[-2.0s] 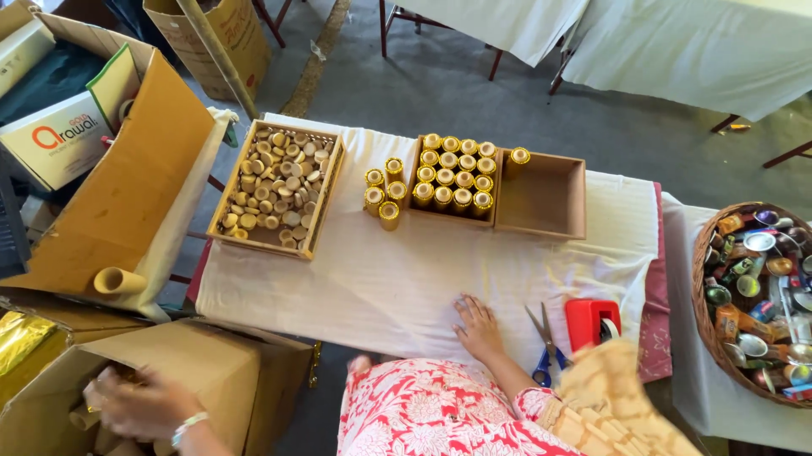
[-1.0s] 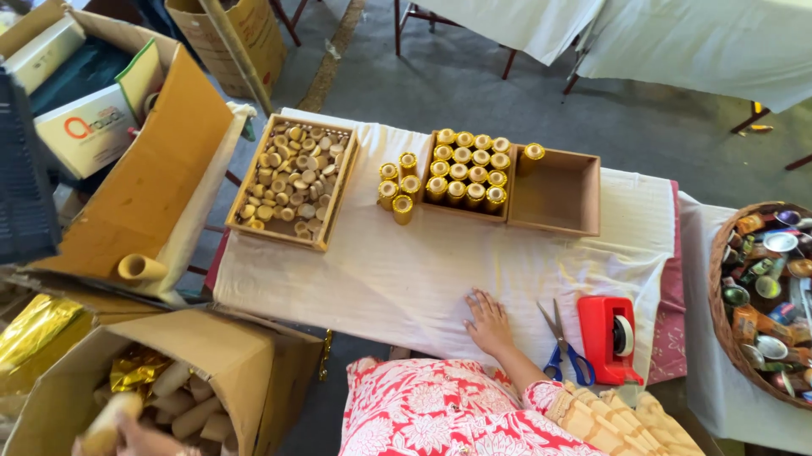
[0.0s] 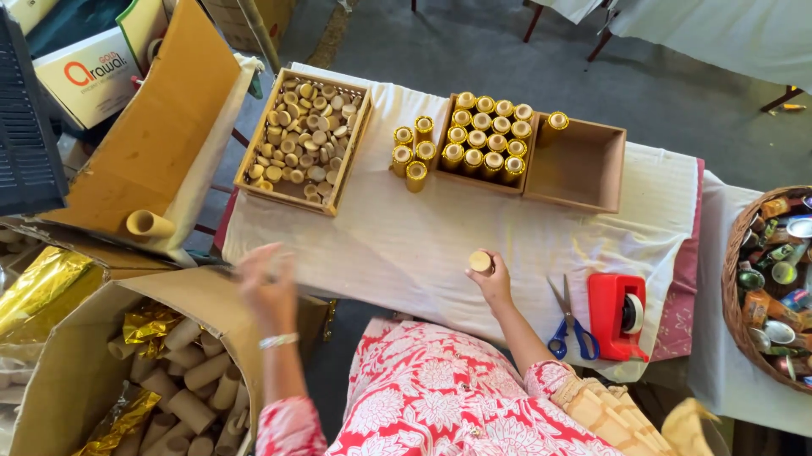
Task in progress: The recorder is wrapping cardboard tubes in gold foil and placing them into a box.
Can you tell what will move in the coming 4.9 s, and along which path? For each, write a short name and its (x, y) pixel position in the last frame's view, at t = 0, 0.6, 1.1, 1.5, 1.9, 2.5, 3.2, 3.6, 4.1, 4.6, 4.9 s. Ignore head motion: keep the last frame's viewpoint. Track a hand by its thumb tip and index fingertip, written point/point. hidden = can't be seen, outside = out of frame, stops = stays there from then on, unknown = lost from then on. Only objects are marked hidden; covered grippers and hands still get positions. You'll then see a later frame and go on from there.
cardboard tube: (481, 262) (465, 262) (464, 263) (464, 264) (465, 263) (473, 262) (473, 262) (473, 262) (473, 262) (473, 262) hidden
gold foil sheet: hidden hidden hidden hidden (137, 376) (312, 253) (397, 283) (392, 286) (416, 280) (429, 286) (432, 277)
left hand: (288, 256)/(276, 247) (225, 348)/(201, 362) (204, 323)/(160, 337) (204, 316)/(188, 305) (144, 373)/(138, 381) (305, 262)/(294, 250) (379, 274)/(380, 263) (384, 286)/(385, 273) (392, 273)/(389, 264) (418, 283)/(427, 265) (406, 272)/(409, 258)
right hand: (466, 269)/(480, 253) (457, 269)/(467, 251) (455, 268)/(466, 251) (456, 270)/(467, 253) (459, 269)/(470, 252) (450, 263)/(476, 238) (415, 286)/(406, 268) (397, 278)/(406, 257) (436, 267)/(433, 262) (445, 276)/(443, 266) (471, 263)/(467, 258)

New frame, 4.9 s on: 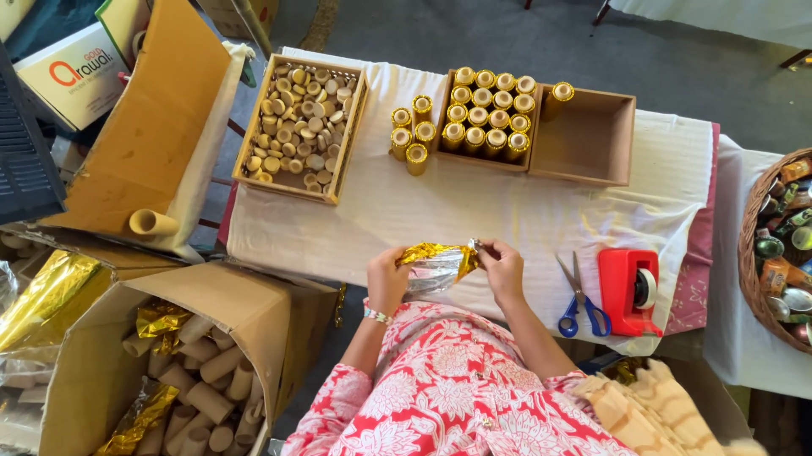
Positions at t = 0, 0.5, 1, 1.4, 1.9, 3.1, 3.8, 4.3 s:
cardboard tube: hidden hidden hidden (503, 238) (507, 248) (494, 262) (486, 264) (479, 267)
gold foil sheet: (438, 265) (446, 276) (432, 265) (415, 262) (465, 227) (480, 243) stops
left hand: (411, 261)/(413, 247) (421, 247)/(420, 244) (408, 238)/(405, 242) (415, 236)/(413, 239) (432, 220)/(441, 219) (456, 260)/(458, 235) stops
right hand: (476, 249)/(473, 244) (486, 247)/(481, 241) (471, 269)/(477, 239) (519, 241)/(515, 239) (518, 261)/(499, 241) (491, 261)/(511, 257) (495, 265)/(499, 251) (490, 271)/(490, 255)

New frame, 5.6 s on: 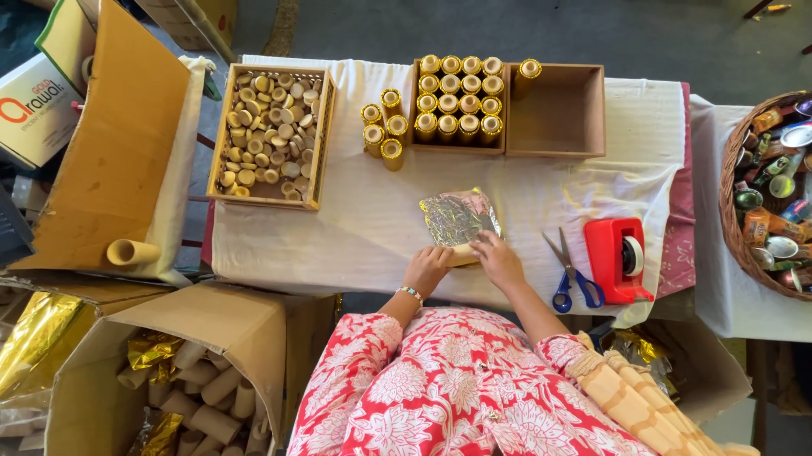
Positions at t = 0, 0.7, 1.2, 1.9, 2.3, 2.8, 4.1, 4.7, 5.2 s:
gold foil sheet: (461, 223) (462, 230) (460, 232) (459, 233) (459, 234) (459, 232) (456, 232) (453, 248) (453, 250)
left hand: (449, 269)/(451, 247) (441, 261)/(442, 246) (440, 260)/(441, 249) (440, 258)/(439, 248) (437, 257)/(439, 248) (438, 257)/(438, 246) (438, 254)/(439, 240) (432, 264)/(436, 256) (422, 250)/(427, 233)
right hand: (472, 256)/(471, 243) (472, 266)/(474, 247) (471, 266)/(471, 248) (469, 262)/(465, 244) (468, 263)/(464, 247) (467, 261)/(464, 245) (468, 259)/(462, 241) (467, 276)/(461, 255) (468, 276)/(460, 255)

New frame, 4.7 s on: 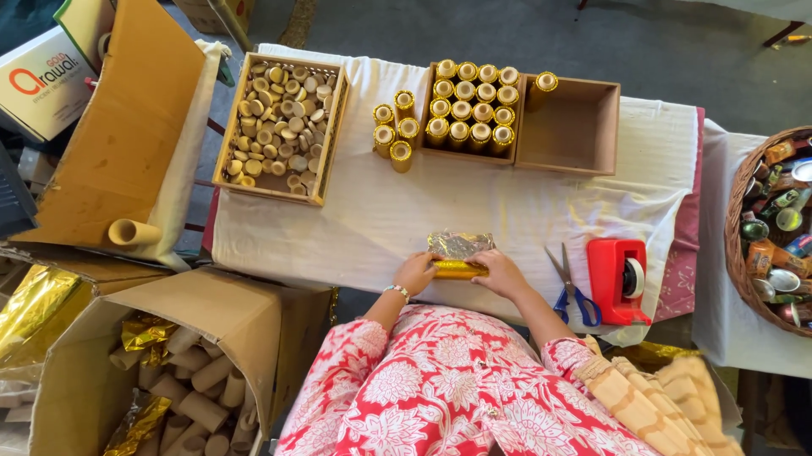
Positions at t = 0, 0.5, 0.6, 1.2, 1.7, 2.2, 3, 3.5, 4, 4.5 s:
cardboard tube: (458, 269) (458, 270) (458, 268) (455, 265) (452, 263) (449, 258) (445, 255) (444, 251) (444, 255) (446, 267)
gold foil sheet: (459, 253) (459, 256) (458, 254) (457, 252) (455, 251) (451, 249) (443, 249) (442, 248) (444, 254) (446, 267)
left hand: (437, 268)/(441, 260) (428, 253)/(433, 236) (427, 252)/(432, 236) (425, 250)/(432, 233) (428, 249)/(430, 235) (434, 270)/(430, 249) (433, 262)/(425, 248) (425, 248)/(420, 236) (434, 268)/(433, 246) (432, 269)/(433, 257)
right hand: (471, 283)/(466, 261) (472, 283)/(465, 261) (472, 281)/(465, 259) (468, 276)/(460, 255) (466, 271)/(458, 252) (464, 264)/(456, 247) (457, 266)/(455, 246) (456, 263)/(454, 240) (456, 267)/(453, 245) (456, 274)/(454, 249)

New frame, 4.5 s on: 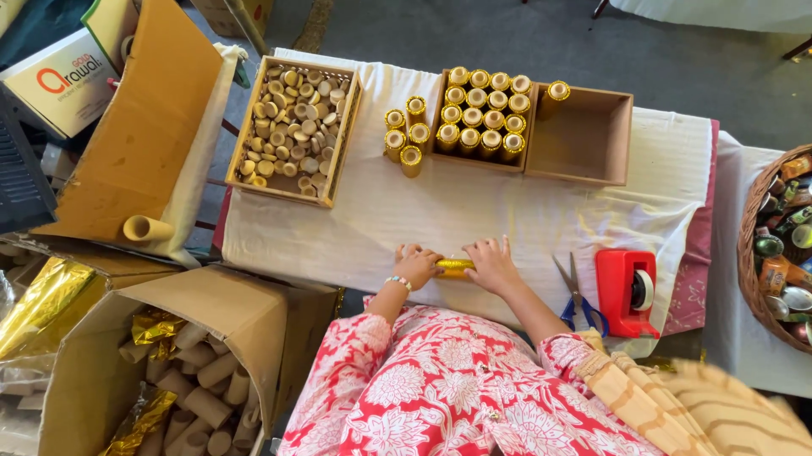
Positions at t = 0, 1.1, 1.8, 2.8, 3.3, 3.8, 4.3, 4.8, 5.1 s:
cardboard tube: (455, 267) (455, 270) (458, 250) (463, 253) (476, 278) (458, 254) stops
gold foil sheet: (455, 267) (455, 270) (458, 250) (463, 253) (476, 278) (458, 253) stops
left hand: (442, 269)/(443, 257) (440, 281)/(442, 259) (446, 260)/(447, 244) (446, 265)/(456, 249) (451, 273)/(460, 256) (455, 268)/(450, 247) (441, 262)/(441, 242) (454, 253)/(454, 246) (457, 255)/(452, 239)
right hand: (465, 274)/(464, 249) (468, 282)/(467, 261) (465, 262)/(468, 245) (471, 267)/(470, 245) (466, 275)/(479, 254) (503, 231)/(499, 248) (480, 258)/(478, 253) (476, 252)/(474, 252) (474, 255)/(475, 250)

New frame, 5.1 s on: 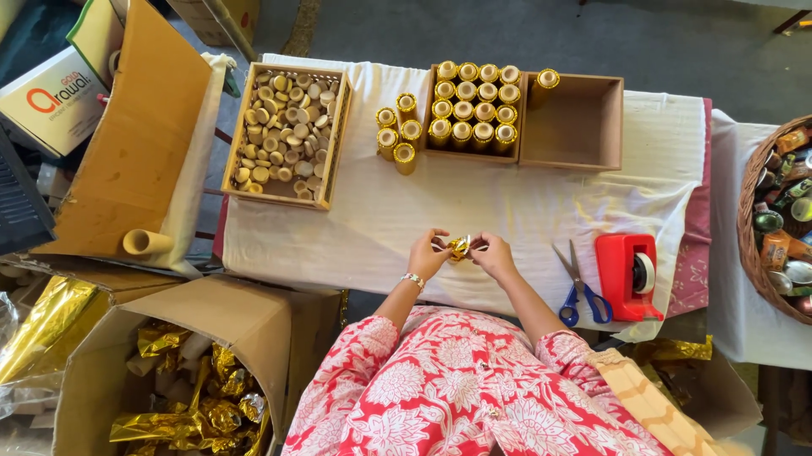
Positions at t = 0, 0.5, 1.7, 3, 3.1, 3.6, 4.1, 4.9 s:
left hand: (453, 251)/(446, 235) (448, 249)/(449, 239) (453, 247)/(449, 239) (315, 188)/(301, 178) (321, 186)/(298, 177) (320, 193)/(307, 187) (320, 190)/(309, 187) (435, 227)/(433, 210)

